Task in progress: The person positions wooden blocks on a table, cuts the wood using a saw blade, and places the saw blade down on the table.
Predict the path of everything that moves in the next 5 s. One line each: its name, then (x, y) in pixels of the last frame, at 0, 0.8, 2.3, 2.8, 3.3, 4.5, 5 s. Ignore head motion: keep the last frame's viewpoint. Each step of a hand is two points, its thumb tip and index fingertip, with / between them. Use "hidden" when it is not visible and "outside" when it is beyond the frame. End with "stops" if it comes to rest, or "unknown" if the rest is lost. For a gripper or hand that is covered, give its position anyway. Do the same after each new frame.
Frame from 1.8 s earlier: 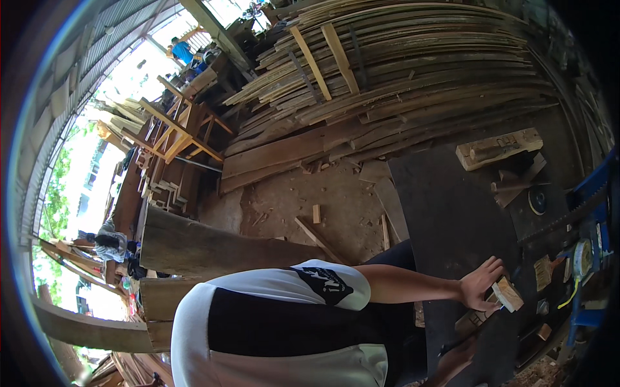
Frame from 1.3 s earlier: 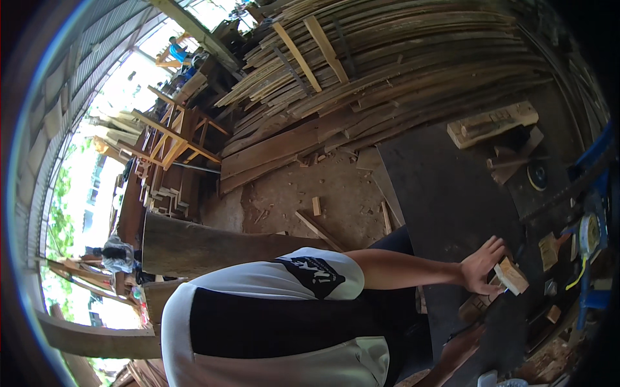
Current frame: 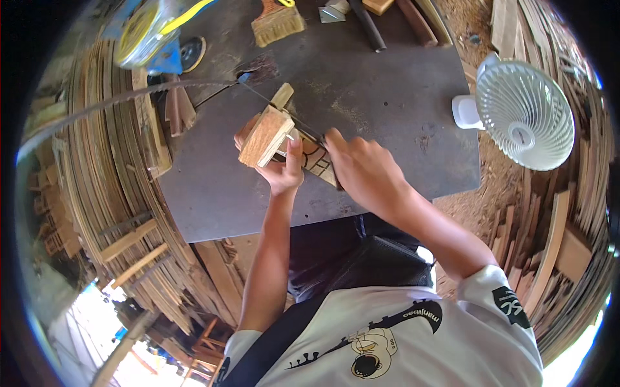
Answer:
joined wooden block assembly: (279, 141) (264, 146) (264, 149) (265, 147) (263, 145) (256, 140) (259, 143)
long thin saw blade with handle: (286, 116) (297, 129) (302, 135) (300, 132) (293, 125) (286, 110) (291, 126)
left hand: (295, 141)/(267, 123) (280, 140)/(244, 124) (278, 144)/(248, 123) (276, 141)/(240, 125) stops
right hand: (338, 155)/(342, 149) (336, 166)/(343, 163) (333, 180)/(340, 173) (342, 178)/(346, 172) (326, 171)/(332, 167) (333, 174)/(335, 165) (329, 166)/(333, 159)

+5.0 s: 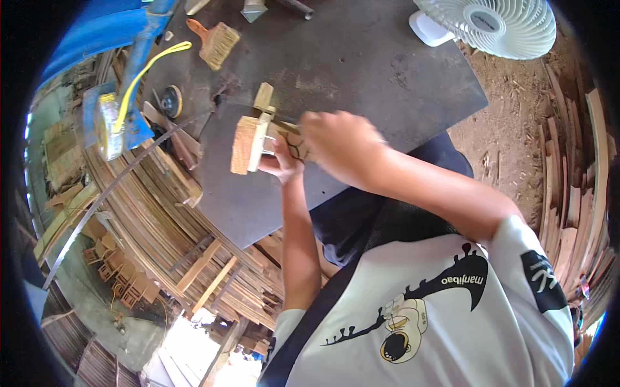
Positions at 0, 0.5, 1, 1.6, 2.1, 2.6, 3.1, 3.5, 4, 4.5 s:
joined wooden block assembly: (260, 142) (277, 132) (263, 138) (258, 188) (278, 217) (279, 227) (260, 184) (268, 190) (260, 202) (266, 175)
long thin saw blade with handle: (271, 119) (326, 130) (369, 98) (330, 132) (324, 139) (297, 134) (261, 134) (239, 158) (240, 169) (244, 180)
left hand: (275, 137)/(239, 133) (277, 128)/(250, 119) (253, 138)/(236, 132) (236, 195)/(241, 171) (248, 218)/(251, 187) (286, 235)/(277, 239) (273, 184)/(266, 197) (291, 190)/(265, 192) (270, 211)/(239, 200) (214, 175)/(214, 169)
right hand: (323, 138)/(324, 131) (383, 159)/(394, 154) (431, 146)/(441, 146) (408, 164)/(419, 158) (392, 166)/(404, 159) (368, 165)/(383, 158) (342, 163)/(354, 158) (315, 188)/(331, 175) (305, 203)/(326, 182) (308, 208)/(330, 181)

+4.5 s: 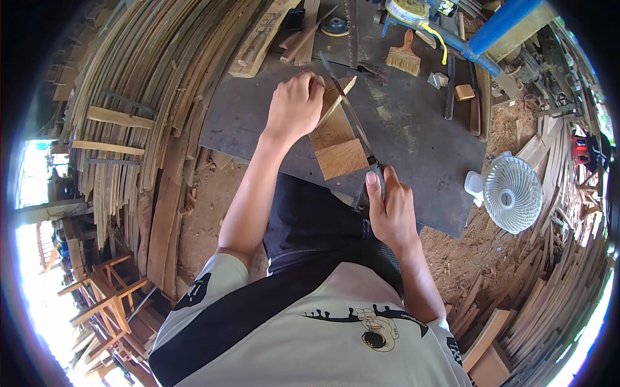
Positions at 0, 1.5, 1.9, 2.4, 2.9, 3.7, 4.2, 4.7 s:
joined wooden block assembly: (332, 131) (336, 113) (337, 114) (339, 115) (337, 114) (339, 110) (340, 113) (340, 115)
long thin saw blade with handle: (352, 114) (370, 118) (358, 110) (361, 110) (355, 107) (360, 107) (354, 104) (355, 111)
left hand: (317, 84)/(314, 83) (333, 116)/(318, 92) (343, 117)/(321, 99) (350, 117)/(326, 97) (346, 113)/(328, 92) (342, 109)/(331, 89) (346, 114)/(332, 90) (347, 118)/(332, 98)
right hand: (370, 174)/(379, 179) (388, 180)/(397, 172) (379, 170)/(386, 161) (383, 165)/(389, 158) (376, 162)/(380, 153) (375, 164)/(379, 159) (366, 164)/(373, 150) (373, 172)/(376, 167)

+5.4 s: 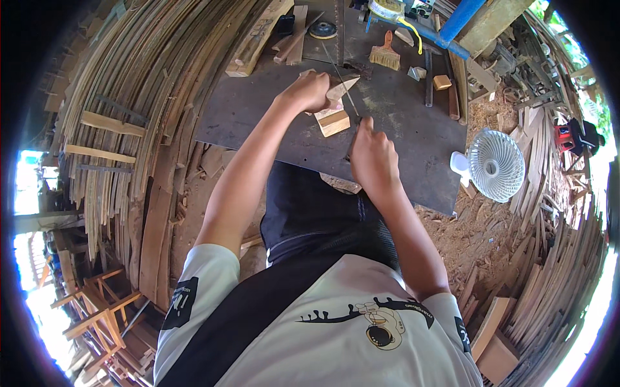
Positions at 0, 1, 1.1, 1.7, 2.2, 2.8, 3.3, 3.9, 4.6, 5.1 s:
long thin saw blade with handle: (345, 90) (356, 102) (355, 98) (348, 87) (347, 101) (342, 80) (343, 81) (345, 78) (341, 91) (342, 83)
left hand: (337, 106)/(325, 86) (343, 112)/(328, 96) (342, 111)/(328, 95) (346, 114)/(328, 93) (337, 111)/(322, 94) (342, 111)/(327, 91) (338, 111)/(326, 95) (340, 105)/(334, 91) (336, 114)/(321, 93) (339, 119)/(327, 97)
right hand: (365, 144)/(369, 132) (370, 152)/(376, 152) (370, 152)/(376, 153) (357, 134)/(365, 129) (361, 159)/(367, 150) (360, 134)/(366, 126) (360, 136)/(366, 127) (360, 131)/(364, 125) (361, 149)/(366, 142) (354, 140)/(360, 134)

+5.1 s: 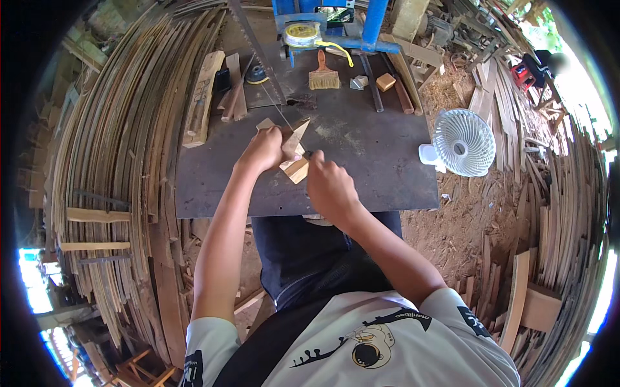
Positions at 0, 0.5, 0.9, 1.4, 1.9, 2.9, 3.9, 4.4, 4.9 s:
joined wooden block assembly: (292, 154) (291, 152) (288, 153) (291, 154) (300, 152) (295, 152) (300, 153) (297, 154) (308, 156)
long thin saw blade with handle: (288, 125) (287, 127) (285, 132) (293, 139) (287, 116) (304, 138) (305, 139) (304, 140) (306, 126)
left hand: (298, 159)/(281, 141) (294, 157)/(274, 142) (294, 157)/(273, 143) (296, 157)/(273, 142) (308, 160)/(289, 144) (300, 155)/(279, 140) (307, 155)/(284, 140) (301, 157)/(280, 141) (313, 161)/(296, 141)
right hand: (317, 176)/(321, 168) (322, 181)/(324, 173) (320, 179)/(324, 172) (328, 188)/(333, 181) (319, 167)/(323, 159) (339, 188)/(341, 180) (337, 183)/(340, 176) (339, 187)/(340, 177) (331, 167)/(335, 161)

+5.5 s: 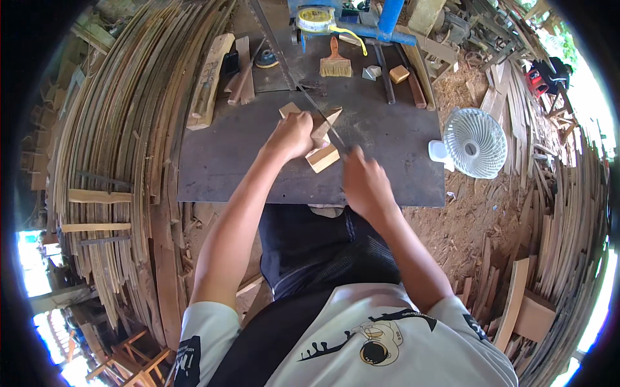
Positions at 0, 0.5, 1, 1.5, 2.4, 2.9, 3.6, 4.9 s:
joined wooden block assembly: (319, 142) (319, 143) (319, 143) (330, 146) (324, 145) (328, 142) (328, 148) (345, 126)
long thin saw blade with handle: (325, 121) (329, 129) (330, 132) (327, 113) (332, 134) (333, 121) (326, 120) (356, 100)
left hand: (325, 144)/(304, 128) (325, 143)/(305, 127) (323, 145)/(302, 128) (338, 151)/(321, 133) (326, 151)/(308, 130) (333, 149)/(318, 128) (335, 151)/(319, 139) (352, 128)/(335, 109)
right hand: (353, 168)/(356, 163) (360, 179)/(364, 174) (357, 176)/(360, 169) (351, 158)/(356, 154) (360, 190)/(365, 189) (354, 167)/(358, 163) (354, 172)/(362, 173) (375, 147)/(384, 152)

